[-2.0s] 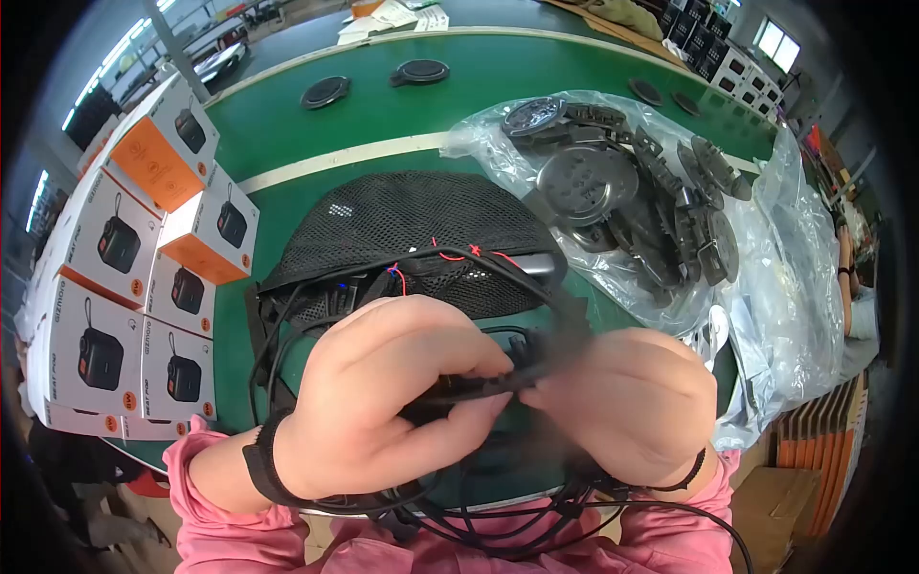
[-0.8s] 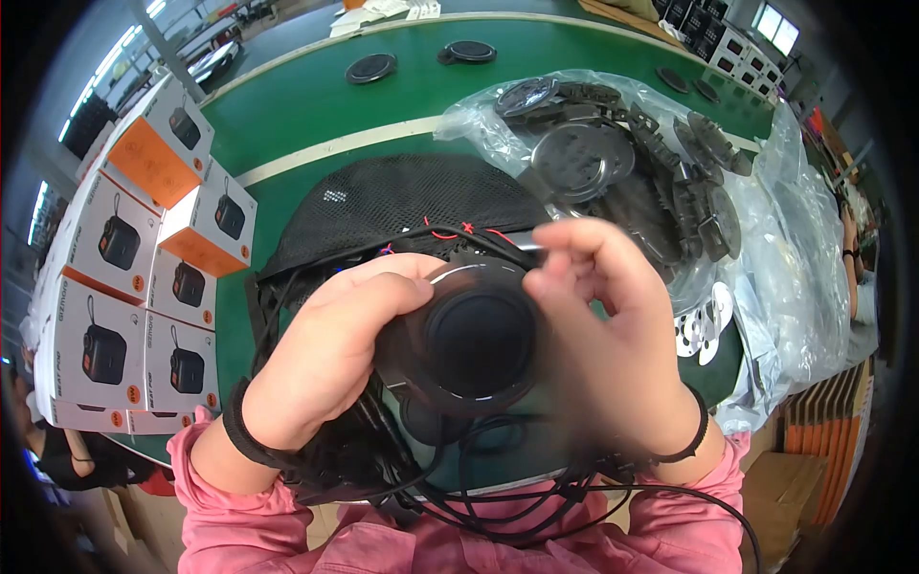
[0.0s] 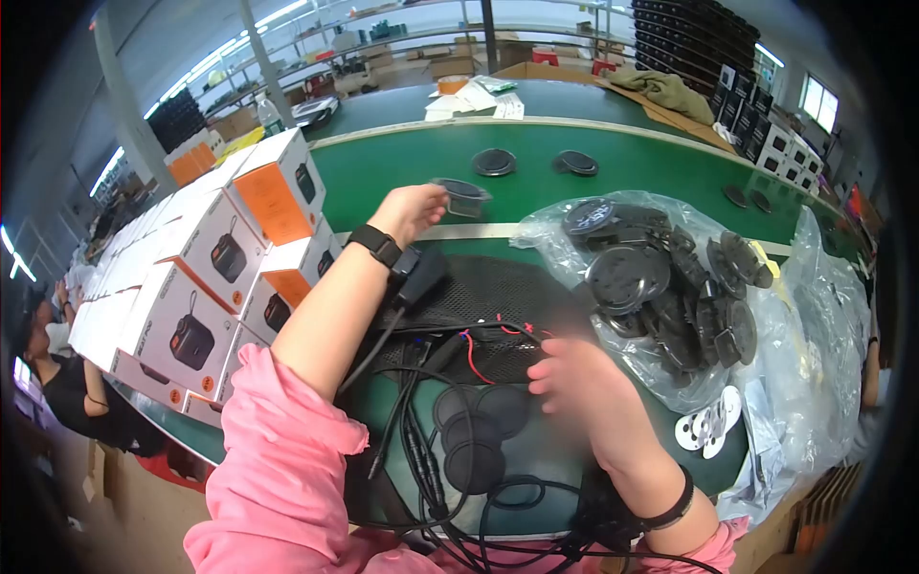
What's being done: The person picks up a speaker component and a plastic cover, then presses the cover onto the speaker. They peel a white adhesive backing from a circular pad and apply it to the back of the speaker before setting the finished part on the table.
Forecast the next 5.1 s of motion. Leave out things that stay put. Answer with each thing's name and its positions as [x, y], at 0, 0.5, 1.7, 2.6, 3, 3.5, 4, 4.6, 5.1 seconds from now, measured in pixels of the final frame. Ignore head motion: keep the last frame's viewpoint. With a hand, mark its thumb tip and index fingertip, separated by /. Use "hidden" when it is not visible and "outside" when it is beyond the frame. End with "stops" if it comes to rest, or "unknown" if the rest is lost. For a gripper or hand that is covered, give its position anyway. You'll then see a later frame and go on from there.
round dark plastic cover: [461, 195] [661, 182] stops
black circular pad: [461, 188] [661, 179] stops
black circular pad: [501, 410] [501, 410] [546, 346] [559, 368] [553, 366] [538, 368] [553, 380] [568, 405] [659, 378]
white perforated adhesive backing: hidden hidden hidden [562, 370] [561, 369] [560, 371] [750, 434] [701, 430] hidden
left hand: [442, 187]/[442, 192] [515, 306]/[521, 295] [528, 383]/[533, 368] [532, 403]/[542, 383] [526, 389]/[535, 368] [511, 374]/[514, 357] [520, 362]/[525, 356] [533, 382]/[539, 373] [559, 386]/[571, 392]
right hand: [559, 377]/[549, 345] [591, 350]/[572, 333] [561, 383]/[553, 374] [551, 400]/[561, 389] [556, 393]/[564, 390] [555, 392]/[557, 390] [756, 429]/[753, 438] [695, 449]/[709, 420] [678, 382]/[679, 358]

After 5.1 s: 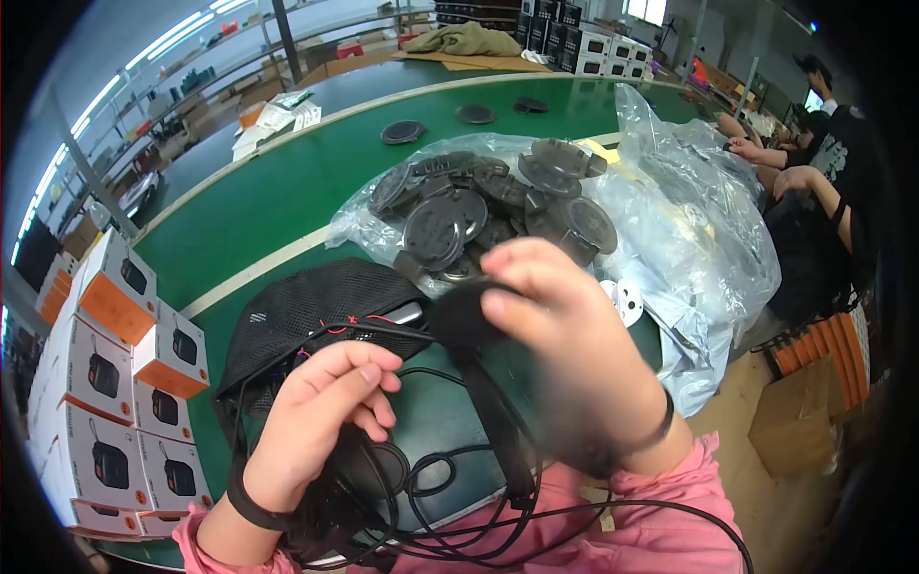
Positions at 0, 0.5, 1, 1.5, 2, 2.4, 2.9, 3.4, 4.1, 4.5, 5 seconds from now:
round dark plastic cover: [437, 232] [440, 241] [340, 328] [345, 377] [342, 371] [329, 375] [324, 393] [317, 418] [322, 424] [321, 424] [323, 415]
black circular pad: [471, 316] [447, 224] [376, 352] [358, 359] [356, 375] [333, 388] [341, 416] [326, 424] [332, 429] [330, 429] [332, 418]
left hand: [370, 367]/[393, 366] [377, 379]/[392, 369] [330, 400]/[331, 348] [318, 395]/[306, 366] [316, 391]/[318, 345] [284, 379]/[301, 354] [292, 422]/[294, 397] [302, 442]/[291, 400] [316, 442]/[299, 408] [316, 448]/[296, 414] [314, 430]/[301, 400]
right hand: [495, 310]/[492, 285] [443, 230]/[450, 237] [369, 309]/[378, 340] [378, 334]/[351, 320] [373, 361]/[359, 313] [378, 389]/[348, 369] [383, 426]/[350, 422] [383, 428]/[355, 421] [384, 428]/[353, 417] [382, 425]/[350, 413] [379, 415]/[349, 403]

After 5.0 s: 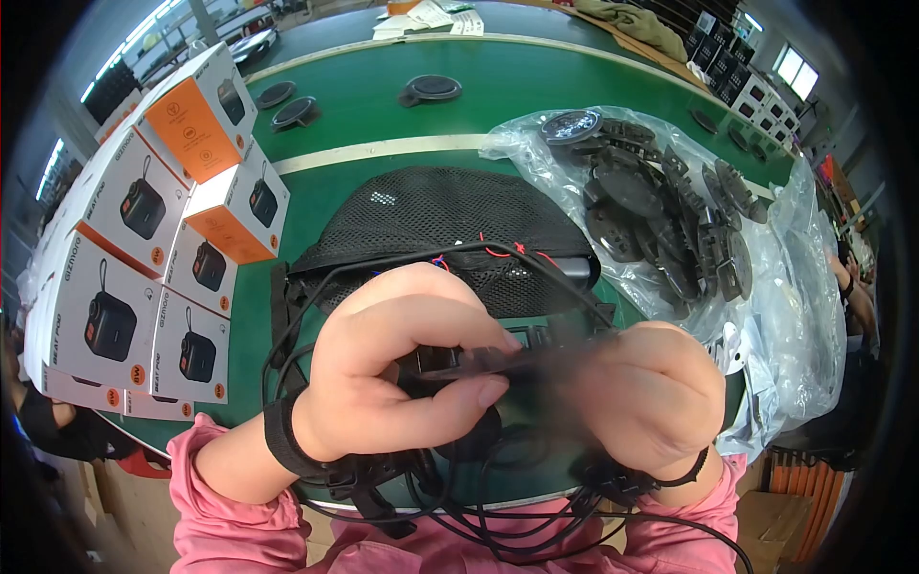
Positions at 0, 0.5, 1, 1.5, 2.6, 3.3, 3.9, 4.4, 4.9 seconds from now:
round dark plastic cover: [495, 366] [492, 324] [496, 323] [496, 199] [418, 105] stops
round dark plastic cover: hidden hidden hidden hidden hidden [636, 232] [655, 231] stops
black circular pad: [514, 376] [496, 347] [503, 332] [499, 190] [417, 101] stops
black circular pad: hidden hidden hidden [449, 361] hidden [469, 365] [526, 333] [539, 292] [553, 298]
left hand: [482, 386]/[506, 344] [479, 331]/[474, 315] [437, 291]/[490, 279] [421, 168]/[456, 158] [579, 377]/[607, 355] [471, 374]/[471, 340] [500, 329]/[501, 305] [515, 350]/[520, 319] [510, 353]/[520, 335]
right hand: [576, 390]/[580, 370] [544, 352]/[554, 331] [549, 314]/[571, 263] [595, 261]/[564, 235] [646, 225]/[651, 196] [659, 251]/[661, 217] [552, 358]/[556, 335] [555, 342]/[553, 321] [545, 351]/[550, 339]

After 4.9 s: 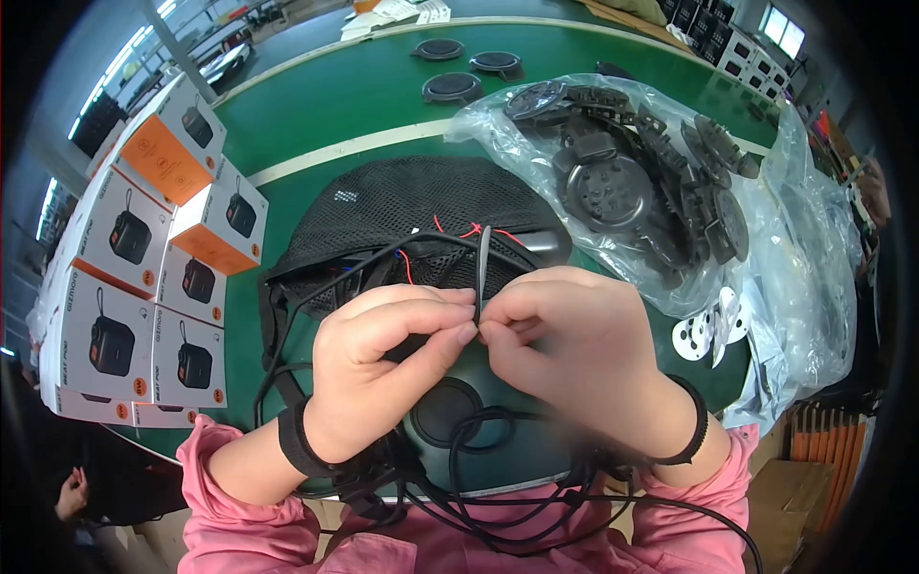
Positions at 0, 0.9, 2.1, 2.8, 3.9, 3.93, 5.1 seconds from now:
left hand: [460, 336]/[464, 317] [455, 329]/[459, 311] [451, 332]/[459, 310] [456, 325]/[458, 315] [445, 341]/[436, 335] [443, 343]/[436, 336] [454, 359]/[447, 342]
right hand: [494, 332]/[496, 319] [491, 326]/[493, 315] [480, 326]/[484, 310] [495, 324]/[491, 304] [487, 316]/[482, 294] [486, 316]/[480, 295] [505, 322]/[499, 311]

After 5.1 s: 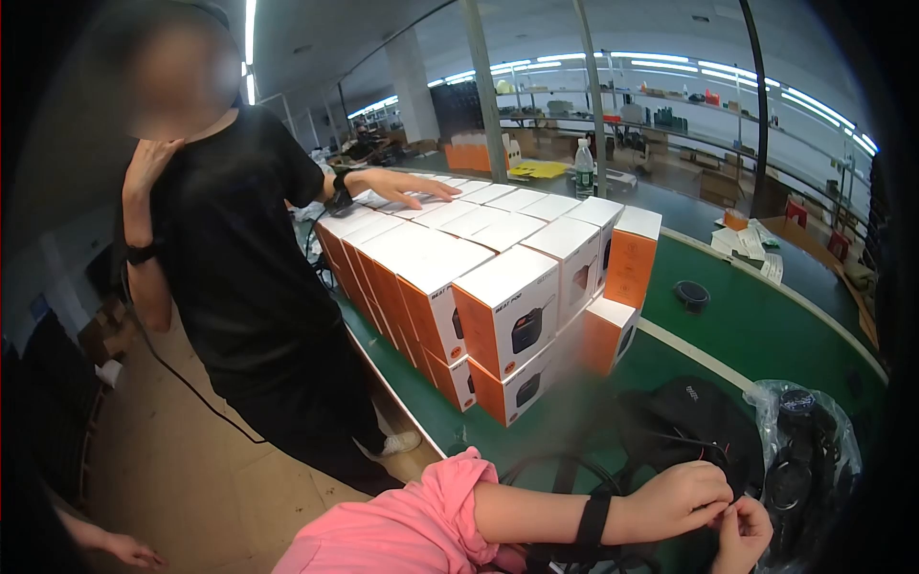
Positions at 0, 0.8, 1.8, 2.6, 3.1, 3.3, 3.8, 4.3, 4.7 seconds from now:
black circular pad: hidden [712, 505] [726, 501] [725, 484] [718, 498] [713, 501] [733, 565] outside outside
white perforated adhesive backing: hidden hidden [731, 504] [761, 527] hidden hidden outside stops
left hand: [717, 507]/[720, 499] [709, 523]/[726, 497] [709, 517]/[716, 498] [708, 477]/[715, 468] [705, 490]/[710, 480] [703, 491]/[707, 486] [715, 554]/[730, 551] [762, 564]/[772, 573] [777, 511]/[796, 484]
right hand: [727, 510]/[729, 504] [719, 519]/[721, 518] [735, 506]/[728, 515] [783, 520]/[778, 524] unknown

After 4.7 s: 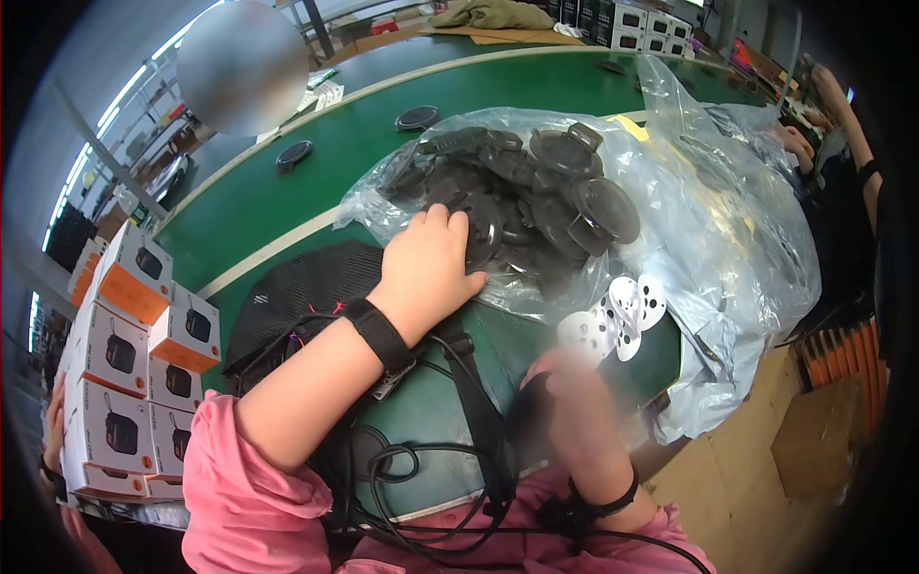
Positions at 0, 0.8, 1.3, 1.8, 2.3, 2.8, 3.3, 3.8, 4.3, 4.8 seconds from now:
round dark plastic cover: [471, 234] [383, 436] [401, 425] [419, 427] [403, 457] [423, 480] [418, 474] [415, 469] [417, 441] [412, 452]
black circular pad: [531, 409] [392, 438] [418, 429] [422, 436] [413, 470] [417, 473] [421, 475] [425, 477] [417, 463] [413, 462]
left hand: [475, 267]/[462, 226] [385, 424]/[394, 394] [319, 363]/[337, 331] [336, 403]/[344, 368] [392, 499]/[402, 443] [342, 460]/[343, 418] [409, 494]/[401, 469] [407, 485]/[403, 467] [403, 446]/[399, 433] [357, 429]/[395, 423]
right hand: [552, 380]/[543, 368] [443, 483]/[431, 464] [446, 420]/[431, 409] [499, 459]/[481, 438] [459, 481]/[458, 472] [461, 496]/[454, 484] [463, 500]/[459, 487] [456, 479]/[460, 472] [440, 455]/[445, 444] [443, 436]/[461, 400]

